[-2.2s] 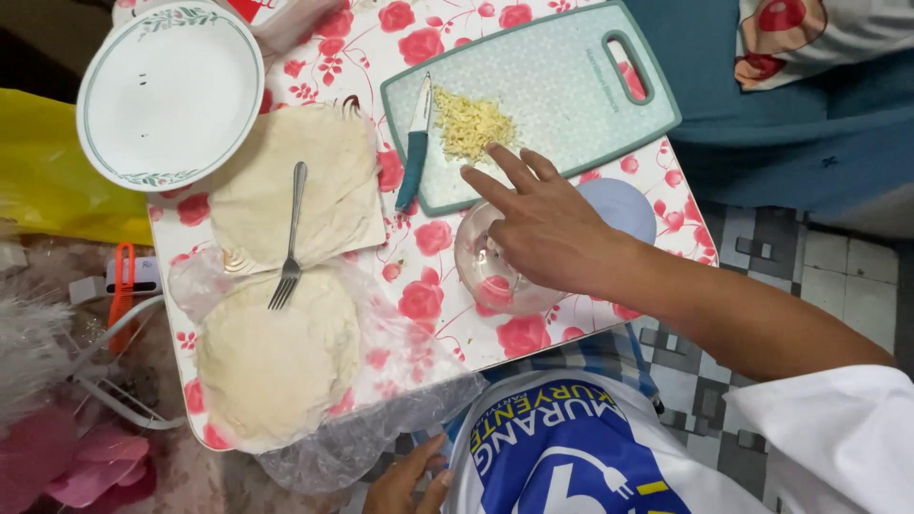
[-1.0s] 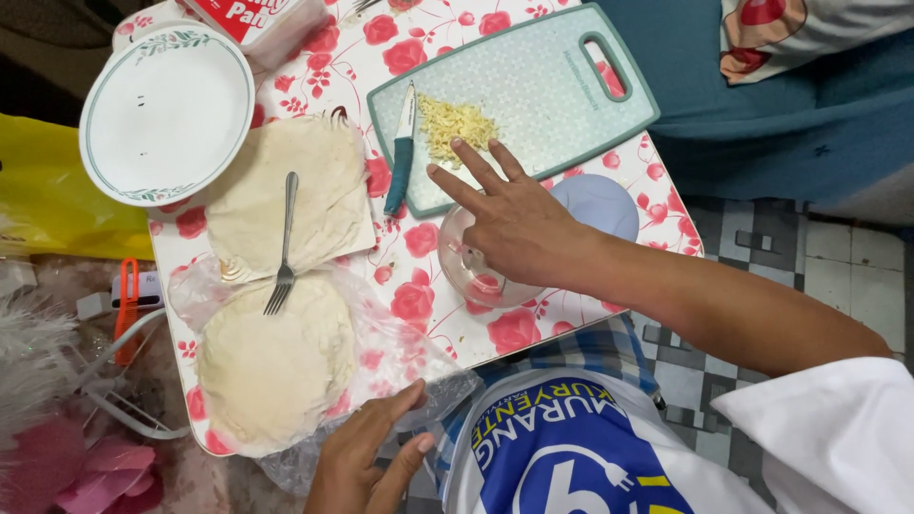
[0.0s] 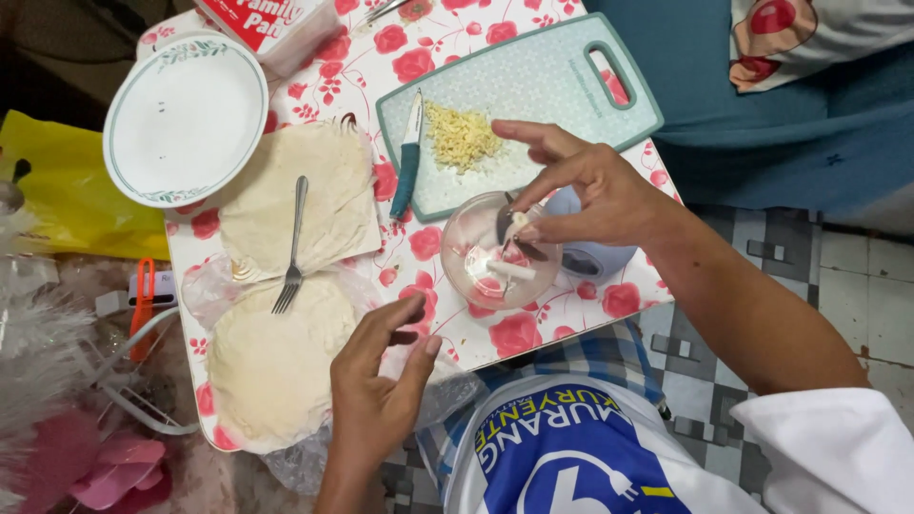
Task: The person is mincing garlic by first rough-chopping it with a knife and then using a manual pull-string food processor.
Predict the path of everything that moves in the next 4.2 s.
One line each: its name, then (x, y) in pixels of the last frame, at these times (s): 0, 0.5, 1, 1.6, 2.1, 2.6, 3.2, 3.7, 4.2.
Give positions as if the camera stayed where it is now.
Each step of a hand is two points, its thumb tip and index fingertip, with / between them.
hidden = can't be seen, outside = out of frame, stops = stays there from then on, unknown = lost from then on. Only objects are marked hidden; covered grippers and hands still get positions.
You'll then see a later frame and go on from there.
white two-blade chopper insert (lower piece): (520, 228) (527, 231) (402, 260) (372, 287) (381, 294) (384, 299) (381, 305) (389, 301) (425, 277)
white two-blade chopper insert (upper piece): (508, 270) (508, 270) (508, 270) hidden hidden (490, 252) (493, 243) (506, 244) (518, 221)
left hand: (435, 339)/(424, 296) (512, 273)/(497, 230) (388, 279)/(379, 263) (357, 308)/(346, 293) (371, 313)/(366, 302) (374, 319)/(368, 310) (369, 324)/(362, 311) (376, 318)/(371, 302) (413, 292)/(399, 273)
right hand: (524, 237)/(512, 215) (540, 238)/(526, 210) (514, 232)/(510, 211) (531, 256)/(531, 275) (523, 259)/(523, 266) (527, 258)/(508, 249) (527, 228)/(508, 238) (517, 235)/(507, 232) (539, 212)/(528, 219)

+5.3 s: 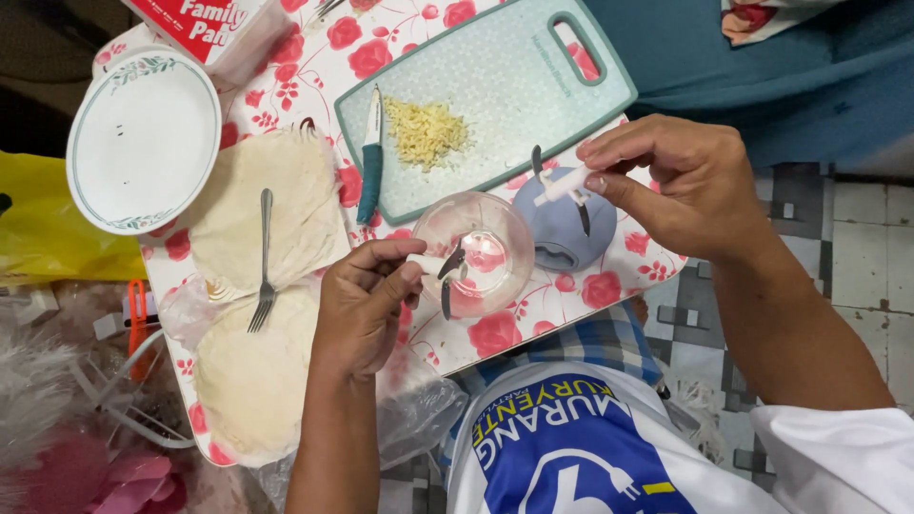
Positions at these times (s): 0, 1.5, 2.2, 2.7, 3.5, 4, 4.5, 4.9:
white two-blade chopper insert (lower piece): (441, 268) (497, 268) (496, 266) (498, 266) (470, 267) stops
white two-blade chopper insert (upper piece): (561, 188) (570, 177) (557, 189) (554, 192) (490, 246) (466, 254) stops
left hand: (417, 268)/(419, 247) (453, 271)/(465, 278) (446, 271)/(461, 274) (449, 269)/(463, 278) (405, 285)/(402, 260) (392, 300)/(384, 279) (386, 308)/(378, 283) (391, 314)/(380, 290)
right hand: (583, 181)/(592, 167) (593, 164)/(609, 147) (579, 181)/(590, 160) (576, 188)/(587, 168) (495, 241)/(483, 238) (465, 247)/(460, 257) (472, 252)/(455, 261) (471, 261)/(449, 257)

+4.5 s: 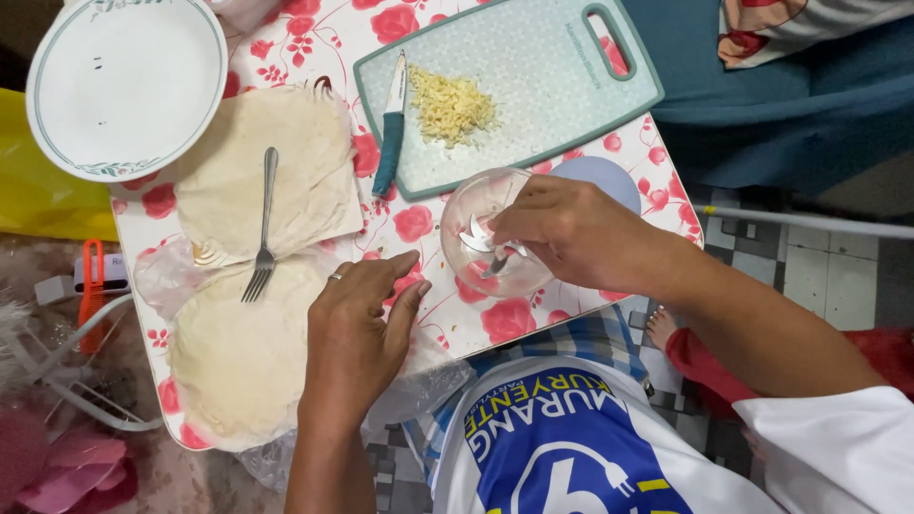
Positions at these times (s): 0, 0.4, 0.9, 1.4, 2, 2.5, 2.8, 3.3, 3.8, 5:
left hand: (424, 282)/(416, 256) (426, 290)/(415, 264) (442, 309)/(420, 273) (453, 295)/(414, 258) (458, 290)/(428, 253) (455, 292)/(425, 257) (452, 293)/(424, 261) (451, 291)/(418, 262) (437, 291)/(401, 271) (433, 299)/(408, 267)
right hand: (513, 232)/(495, 240) (511, 241)/(489, 236) (548, 206)/(544, 189) (605, 184)/(621, 147) (611, 188)/(617, 146) (597, 206)/(605, 152) (598, 209)/(605, 151) (599, 213)/(609, 152) (602, 223)/(609, 162) (582, 240)/(608, 159)

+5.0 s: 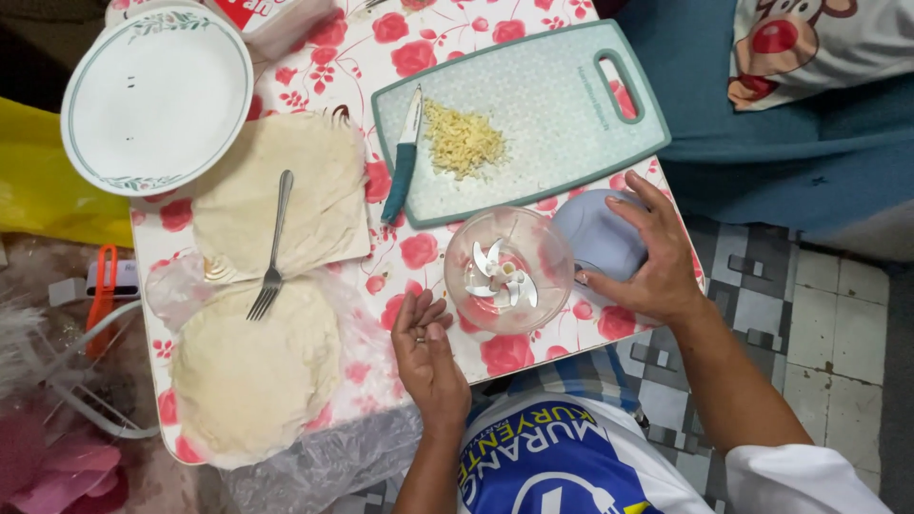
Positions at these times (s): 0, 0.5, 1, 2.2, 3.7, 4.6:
lavender pull-string chopper lid: (600, 236) (629, 126) (576, 87) stops
left hand: (432, 328)/(410, 293) (431, 327)/(408, 295) (430, 326)/(407, 294) (436, 311)/(413, 284) (406, 298)/(373, 268) (428, 274)/(401, 240)
right hand: (582, 277)/(611, 202) (604, 151)/(661, 67) (555, 107)/(598, 31) (557, 94)/(590, 37) stops

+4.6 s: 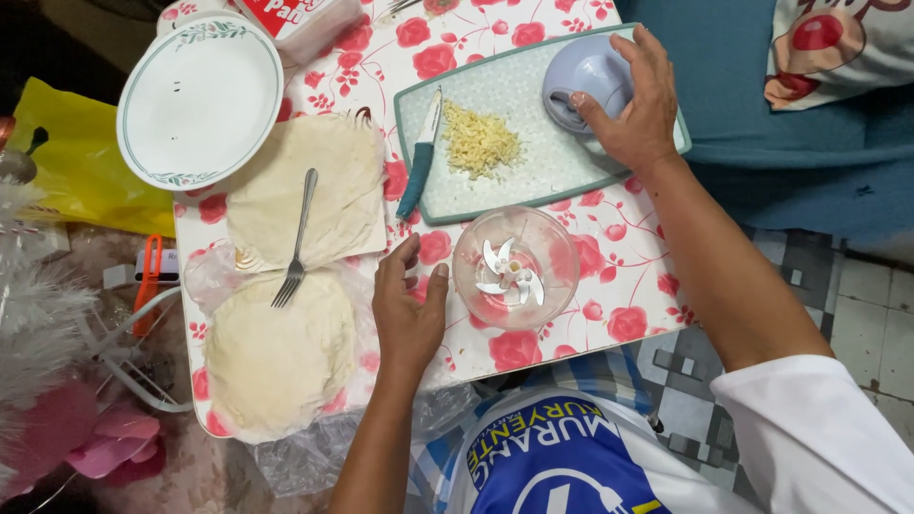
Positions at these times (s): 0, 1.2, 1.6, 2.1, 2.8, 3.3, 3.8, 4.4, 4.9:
teal-handled knife: (424, 150) (424, 150) (424, 150) (424, 150) (421, 146) (437, 155) (423, 154) (426, 169) (427, 172)
left hand: (440, 269)/(416, 236) (458, 304)/(436, 276) (439, 291)/(419, 260) (427, 194)/(406, 168) (405, 183)/(398, 168) (417, 193)/(413, 173) (403, 197)/(401, 180) (408, 210)/(402, 185) (409, 213)/(404, 191)
right hand: (575, 98)/(613, 40) (593, 81)/(624, 29) (528, 169)/(522, 94) (519, 176)/(509, 116) (510, 169)/(504, 112) (505, 169)/(503, 113) (506, 169)/(501, 108) stops

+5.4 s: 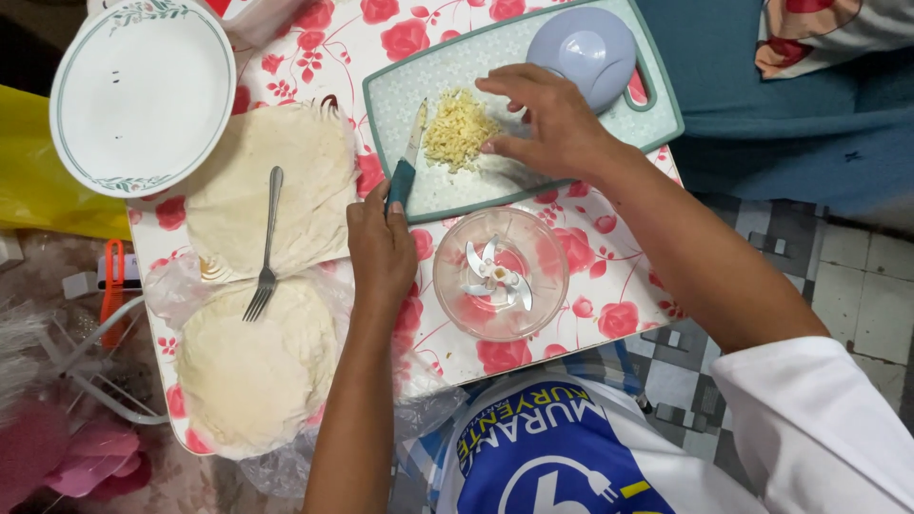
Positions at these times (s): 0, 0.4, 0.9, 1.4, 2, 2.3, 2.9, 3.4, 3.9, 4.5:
white two-blade chopper insert (upper piece): (500, 273) (500, 273) (496, 275) (494, 274) (495, 268) (512, 251) (500, 262) (489, 269) stops
left hand: (394, 206)/(385, 180) (407, 200)/(392, 171) (405, 201)/(384, 170) (412, 216)/(388, 179) (405, 232)/(376, 192) (400, 239)/(371, 194) (427, 285)/(405, 243) (485, 297)/(472, 258) (494, 289)/(481, 243) (486, 290)/(486, 260)
right hand: (488, 149)/(477, 86) (515, 217)/(499, 176) (500, 290)/(492, 274) (495, 283)/(494, 274) (500, 277)/(493, 267) (523, 261)/(507, 242) (521, 270)/(501, 253) (498, 281)/(486, 263) (488, 278)/(495, 272) (491, 288)/(487, 280)

